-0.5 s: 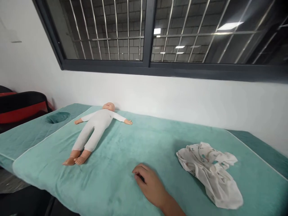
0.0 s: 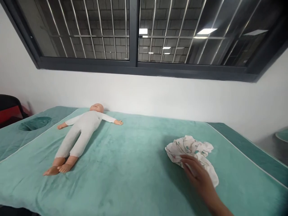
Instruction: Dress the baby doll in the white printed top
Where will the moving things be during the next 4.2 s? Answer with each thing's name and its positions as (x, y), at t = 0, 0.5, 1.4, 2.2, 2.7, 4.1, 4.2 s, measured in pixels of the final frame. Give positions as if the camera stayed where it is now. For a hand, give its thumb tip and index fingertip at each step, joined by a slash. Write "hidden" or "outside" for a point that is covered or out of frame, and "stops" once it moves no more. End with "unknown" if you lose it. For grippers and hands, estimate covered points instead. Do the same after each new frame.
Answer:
white printed baby top: (189, 158) (188, 160) (138, 157) (127, 155) (125, 157) (138, 159) (140, 155)
right hand: (183, 165)/(180, 162) (193, 161)/(194, 154) (157, 167)/(158, 170) (151, 123)/(153, 123) (164, 123)/(152, 120) (166, 137)/(169, 143) (164, 135)/(166, 140)

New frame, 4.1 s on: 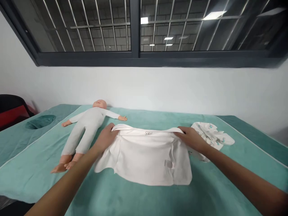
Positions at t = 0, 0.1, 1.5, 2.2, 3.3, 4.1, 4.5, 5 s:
white printed baby top: (146, 156) (147, 151) (143, 136) (144, 136) (140, 146) stops
left hand: (118, 128)/(115, 132) (121, 127)/(118, 130) (138, 128)/(136, 121) (121, 149)/(127, 144) (106, 139)/(105, 138) (104, 126)/(105, 124) (113, 135)/(118, 133) (107, 134)/(110, 134)
right hand: (175, 131)/(178, 138) (172, 130)/(175, 135) (147, 130)/(151, 121) (164, 157)/(160, 151) (178, 158)/(167, 155) (128, 135)/(130, 128) (130, 132)/(131, 127) (136, 131)/(139, 125)

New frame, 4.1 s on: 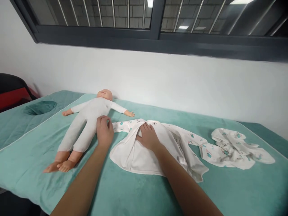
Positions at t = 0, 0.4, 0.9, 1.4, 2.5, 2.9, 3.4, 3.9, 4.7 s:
white printed baby top: (149, 151) (147, 151) (149, 150) (149, 148) (156, 149) (156, 148) (154, 146) (155, 146) (156, 147)
left hand: (110, 122)/(111, 120) (120, 134)/(125, 131) (112, 131)/(116, 131) (112, 131)/(115, 131) (115, 127)/(114, 127) (115, 127)/(115, 127) (141, 142)/(139, 138) (192, 162)/(192, 165) (196, 172)/(196, 178)
right hand: (136, 135)/(139, 126) (139, 132)/(139, 125) (145, 131)/(149, 123) (163, 132)/(168, 126) (208, 130)/(205, 129) (204, 125)/(202, 123) (195, 130)/(197, 130) (196, 130)/(198, 130) (187, 132)/(182, 127)

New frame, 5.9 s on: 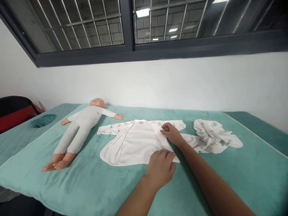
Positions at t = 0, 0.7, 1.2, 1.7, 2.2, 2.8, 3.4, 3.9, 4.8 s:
baby doll with white body: (86, 119) (86, 119) (86, 119) (86, 119) (86, 119) (86, 119) (86, 119) (86, 118) (147, 139)
left hand: (172, 162)/(176, 157) (178, 165)/(178, 164) (138, 135)/(139, 132) (122, 130)/(124, 126) (136, 147)/(138, 140) (116, 165)/(126, 162) (74, 124)/(75, 122) (74, 119)/(85, 124) (134, 143)/(137, 138)
right hand: (162, 131)/(162, 128) (165, 127)/(162, 123) (156, 136)/(153, 128) (160, 131)/(157, 126) (135, 154)/(136, 141) (164, 169)/(158, 166) (107, 119)/(109, 116) unknown

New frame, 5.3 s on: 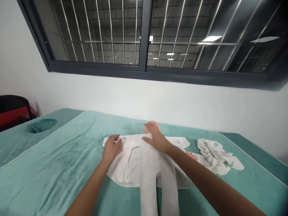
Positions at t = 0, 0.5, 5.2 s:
white printed baby top: (134, 161) (134, 165) (137, 156)
baby doll with white body: (154, 158) (151, 155) (150, 153)
left hand: (123, 140)/(122, 138) (126, 137)/(122, 140) (160, 141)/(160, 134)
right hand: (144, 137)/(145, 126) (129, 144)/(128, 141) (157, 146)/(154, 139)

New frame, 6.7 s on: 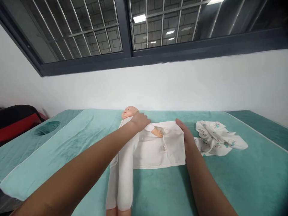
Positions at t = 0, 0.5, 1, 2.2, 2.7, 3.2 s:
white printed baby top: hidden (149, 145) (138, 141) (136, 142) (136, 145) (137, 136)

